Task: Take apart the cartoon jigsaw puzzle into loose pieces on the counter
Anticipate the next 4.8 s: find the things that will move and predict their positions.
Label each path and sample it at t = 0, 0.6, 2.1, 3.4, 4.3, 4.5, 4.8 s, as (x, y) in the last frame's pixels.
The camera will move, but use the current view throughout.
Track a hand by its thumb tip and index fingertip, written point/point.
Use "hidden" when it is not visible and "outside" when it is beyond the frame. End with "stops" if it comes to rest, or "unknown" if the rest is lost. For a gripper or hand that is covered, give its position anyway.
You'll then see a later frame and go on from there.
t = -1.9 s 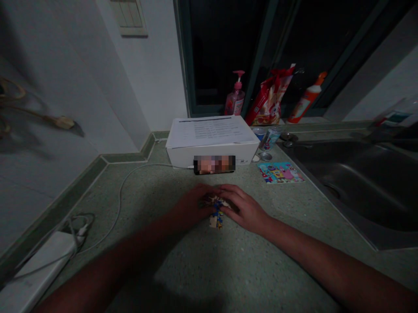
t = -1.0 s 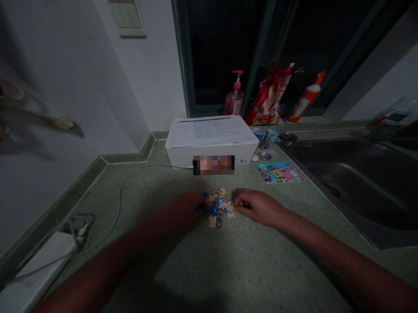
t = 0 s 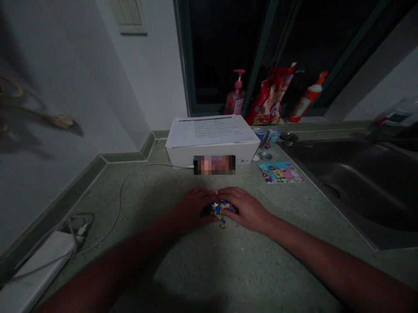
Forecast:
pile of jigsaw pieces: (220, 209) (221, 212) (222, 212) (221, 203) (218, 195) (220, 194) (220, 193)
left hand: (217, 219)/(221, 202) (209, 203)/(217, 199) (212, 207)/(216, 197) (209, 214)/(208, 210) (220, 217)/(217, 219) (221, 232)/(218, 230) (219, 224)/(219, 222)
right hand: (221, 211)/(215, 200) (226, 199)/(217, 197) (219, 231)/(213, 198) (233, 208)/(229, 197) (228, 203)/(223, 197) (228, 218)/(228, 220) (224, 227)/(222, 227)

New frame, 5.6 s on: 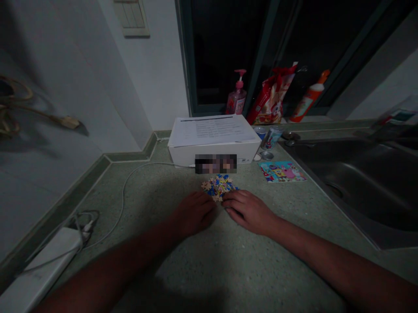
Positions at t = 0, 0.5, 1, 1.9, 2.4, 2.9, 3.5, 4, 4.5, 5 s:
dark multicolored jigsaw piece: hidden hidden hidden hidden (214, 196) (219, 199) (241, 174) (243, 177) stops
left hand: (213, 210)/(215, 210) (221, 224)/(212, 232) (220, 217)/(221, 219) (205, 185)/(204, 187) (209, 195)/(209, 199) (212, 200)/(213, 202) (202, 196)/(205, 194) (201, 196)/(205, 195) (204, 196)/(206, 196) (206, 199)/(208, 198)

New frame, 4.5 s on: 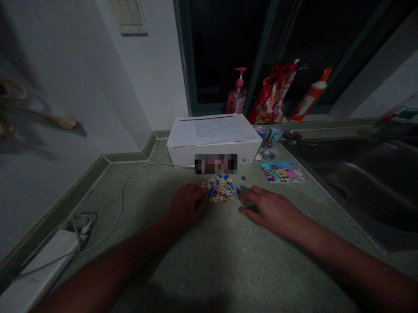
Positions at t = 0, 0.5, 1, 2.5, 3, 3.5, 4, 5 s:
pink and dark jigsaw piece: (245, 212) (244, 210) (224, 210) (218, 205) (220, 199) (221, 198) (236, 182) hidden
left hand: (204, 198)/(206, 197) (206, 200)/(208, 200) (216, 212)/(217, 210) (213, 209)/(215, 208) (211, 202)/(213, 202) (207, 200)/(209, 197) stops
right hand: (245, 211)/(243, 206) (249, 212)/(244, 214) (231, 212)/(228, 215) (218, 210)/(215, 206) (224, 204)/(221, 199) (224, 203)/(222, 198) (238, 185)/(239, 182) (245, 184)/(243, 184)

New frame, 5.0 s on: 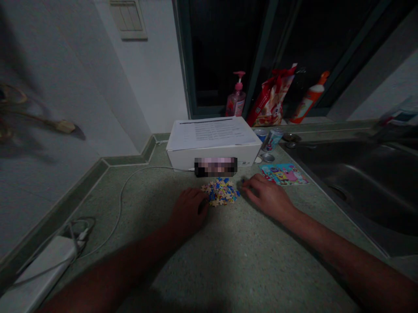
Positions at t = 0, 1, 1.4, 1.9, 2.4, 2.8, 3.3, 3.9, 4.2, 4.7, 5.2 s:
yellow jigsaw piece: hidden hidden hidden hidden (214, 201) (215, 203) (220, 209) (216, 228) stops
left hand: (205, 203)/(208, 200) (212, 209)/(216, 207) (217, 216)/(220, 216) (217, 217)/(220, 214) (207, 200)/(209, 197) (209, 204)/(211, 199) (216, 212)/(217, 206) (201, 196)/(205, 188) (204, 196)/(208, 190) (204, 196)/(207, 192) (214, 207)/(217, 207)
right hand: (245, 187)/(243, 186) (226, 207)/(224, 201) (219, 219)/(220, 216) (220, 214)/(223, 216) (222, 216)/(220, 216) (223, 213)/(220, 205) (224, 212)/(221, 207) (224, 230)/(219, 226) (223, 231)/(219, 227) (224, 229)/(220, 227) (224, 211)/(219, 203)

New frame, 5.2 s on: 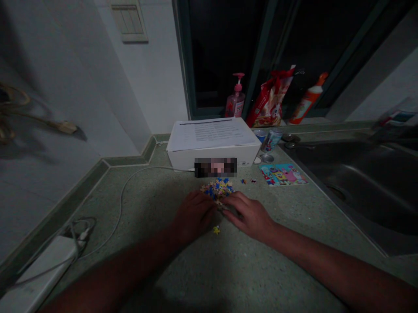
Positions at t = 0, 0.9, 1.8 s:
blue and yellow jigsaw piece: (219, 204) (223, 200) (230, 193)
left hand: (214, 207)/(217, 207) (211, 204)/(215, 202) (206, 203)/(210, 201)
right hand: (224, 211)/(219, 204) (228, 205)/(225, 199) (233, 197)/(232, 192)

